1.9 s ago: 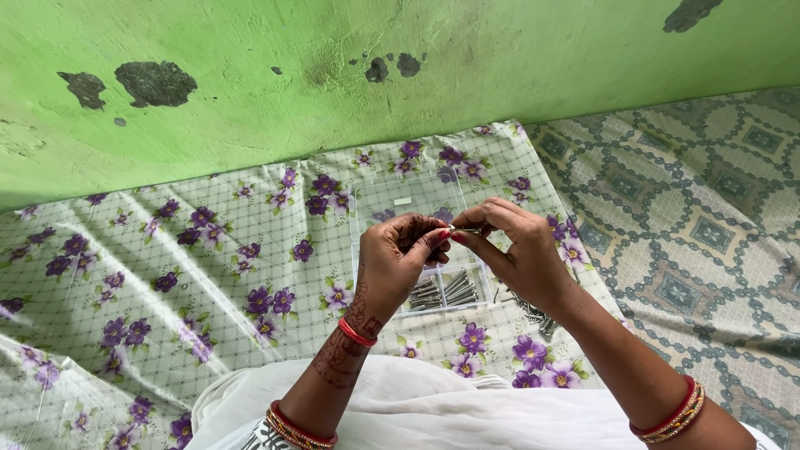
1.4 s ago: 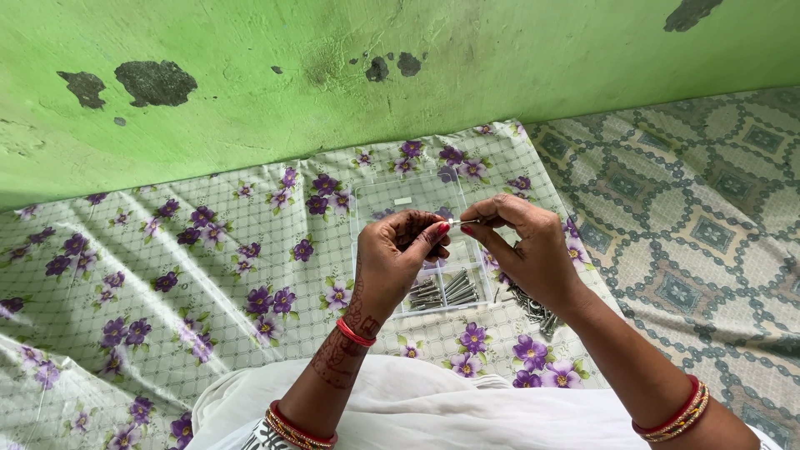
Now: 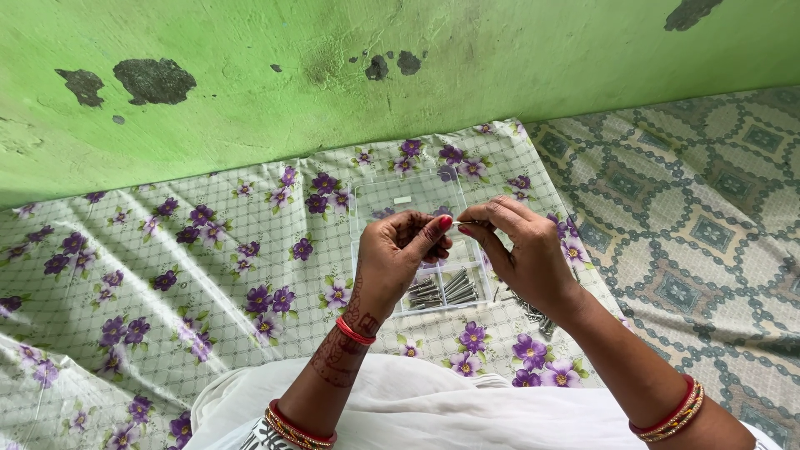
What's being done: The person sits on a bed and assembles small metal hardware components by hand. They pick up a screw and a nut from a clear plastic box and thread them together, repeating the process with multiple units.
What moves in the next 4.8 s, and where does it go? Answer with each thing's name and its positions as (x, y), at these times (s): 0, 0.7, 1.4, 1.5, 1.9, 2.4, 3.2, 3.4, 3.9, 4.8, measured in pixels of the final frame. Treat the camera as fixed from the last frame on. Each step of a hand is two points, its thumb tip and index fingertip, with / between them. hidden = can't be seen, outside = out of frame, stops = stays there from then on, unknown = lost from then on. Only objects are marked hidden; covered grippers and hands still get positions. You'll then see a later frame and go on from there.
metal screw: (468, 224) (456, 227) (464, 223) (464, 223) (466, 229) (458, 228) (463, 233) (450, 231) (448, 229) (403, 276)
left hand: (442, 225)/(445, 228) (444, 232)/(449, 218) (439, 225)/(442, 224) (441, 226)/(446, 225) (440, 231)/(443, 230) (439, 230)/(444, 223) (438, 230)/(443, 225) (438, 228)/(443, 223) (434, 225)/(437, 223) (403, 283)/(405, 278)
right hand: (467, 229)/(463, 218) (465, 231)/(462, 218) (468, 228)/(464, 216) (467, 229)/(463, 215) (458, 241)/(460, 221) (462, 232)/(457, 222) (455, 246)/(459, 224) (457, 243)/(454, 215) (459, 237)/(457, 210) (547, 271)/(546, 265)

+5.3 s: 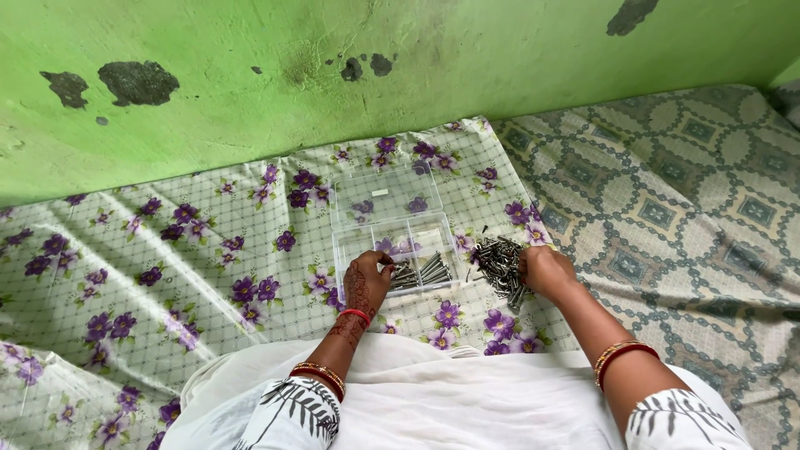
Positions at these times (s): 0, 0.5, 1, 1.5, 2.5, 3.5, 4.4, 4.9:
metal screw: (386, 265) (380, 246) hidden hidden hidden hidden hidden hidden
metal screw with pale sleeve: hidden hidden hidden hidden (484, 255) (438, 205) (438, 210) (451, 195)
left hand: (391, 267)/(389, 263) (395, 240)/(398, 234) (397, 282)/(412, 274) (393, 277)/(393, 267) (394, 271)/(405, 267) (421, 212)/(423, 204) (411, 223)/(421, 212) (397, 272)/(395, 278)
right hand: (528, 271)/(525, 269) (509, 250)/(513, 247) (510, 253)/(504, 249) (510, 253)/(503, 247) (498, 253)/(487, 248) (450, 216)/(445, 201) (452, 216)/(448, 209) (464, 203)/(462, 196)

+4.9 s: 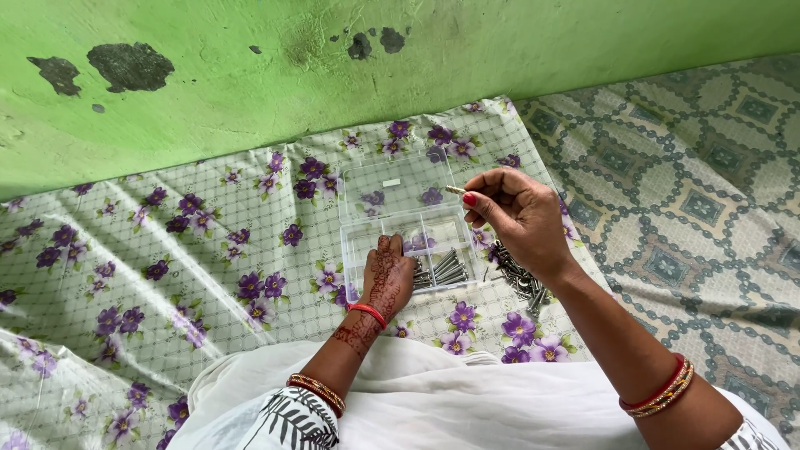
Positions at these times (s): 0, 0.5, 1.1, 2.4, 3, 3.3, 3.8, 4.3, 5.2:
metal screw with pale sleeve: (456, 190) (453, 204) (443, 218) (446, 215) (444, 214) stops
left hand: (404, 267)/(402, 273) (429, 245)/(426, 218) (424, 224)/(433, 212) (432, 218)/(436, 209) (430, 218)/(434, 211) (431, 219)/(436, 213) (431, 221)/(436, 213) stops
right hand: (471, 199)/(468, 190) (467, 207)/(463, 200) (450, 227)/(446, 212) (459, 212)/(451, 216) (455, 228)/(450, 210) (456, 216)/(447, 224) (457, 220)/(448, 222) (458, 219)/(447, 224) (454, 224)/(451, 202)

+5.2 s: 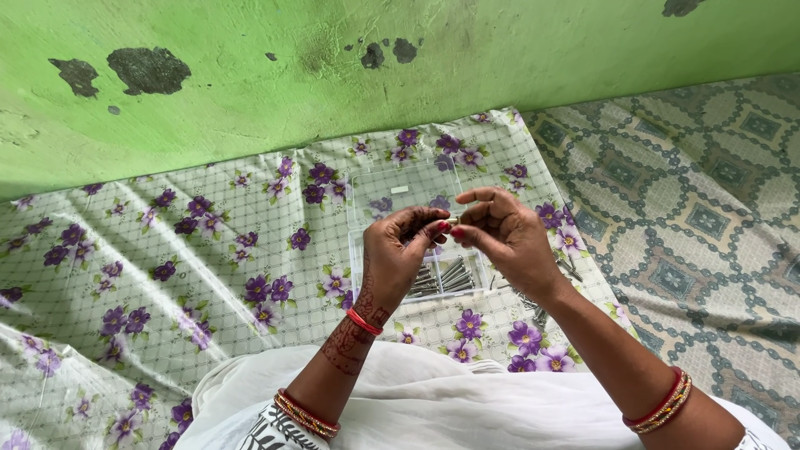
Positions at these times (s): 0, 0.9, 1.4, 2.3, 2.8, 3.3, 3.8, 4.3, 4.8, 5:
metal screw with pale sleeve: (450, 222) (450, 221) (452, 221) (424, 252) (417, 272) hidden hidden hidden hidden hidden
left hand: (437, 226)/(443, 213) (436, 224)/(442, 214) (437, 222)/(442, 216) (428, 251)/(428, 247) (412, 276)/(412, 274) (404, 282)/(408, 279) (407, 286)/(406, 277) (405, 278)/(405, 277) (409, 274)/(411, 273) (419, 268)/(409, 280)
right hand: (464, 231)/(462, 208) (461, 233)/(459, 215) (462, 228)/(458, 218) (502, 218)/(502, 210) (516, 280)/(523, 262) (533, 275)/(540, 271) stops

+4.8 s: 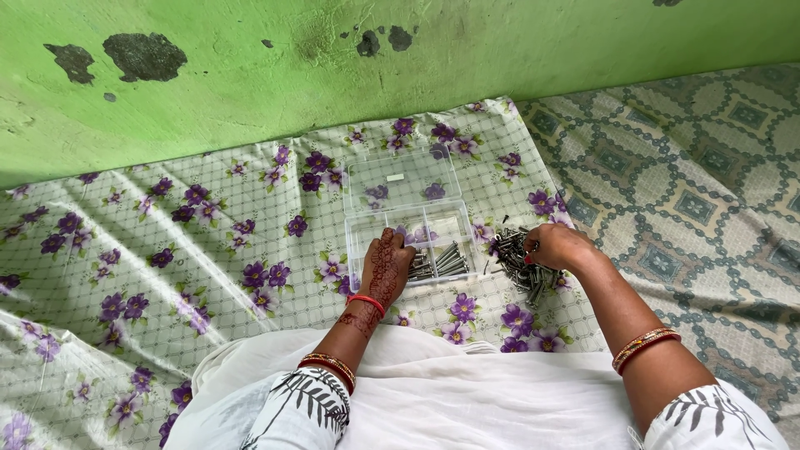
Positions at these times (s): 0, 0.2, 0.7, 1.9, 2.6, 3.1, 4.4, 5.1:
metal screw: hidden hidden hidden (516, 241) (448, 202) (459, 201) stops
small pale nut: hidden hidden hidden (419, 225) (437, 205) (443, 203) (445, 199) (449, 199)
left hand: (403, 256)/(406, 256) (413, 250)/(404, 262) (402, 255)/(404, 254) (436, 223)/(432, 222) (444, 210)/(447, 204) (441, 208)/(445, 201) (439, 205)/(433, 194) (443, 206)/(437, 195)
right hand: (526, 262)/(527, 253) (527, 262)/(528, 252) (540, 255)/(532, 244) (523, 244)/(524, 243) (457, 205)/(455, 196) (460, 203)/(454, 194) (458, 204)/(460, 193) (460, 204)/(464, 193)

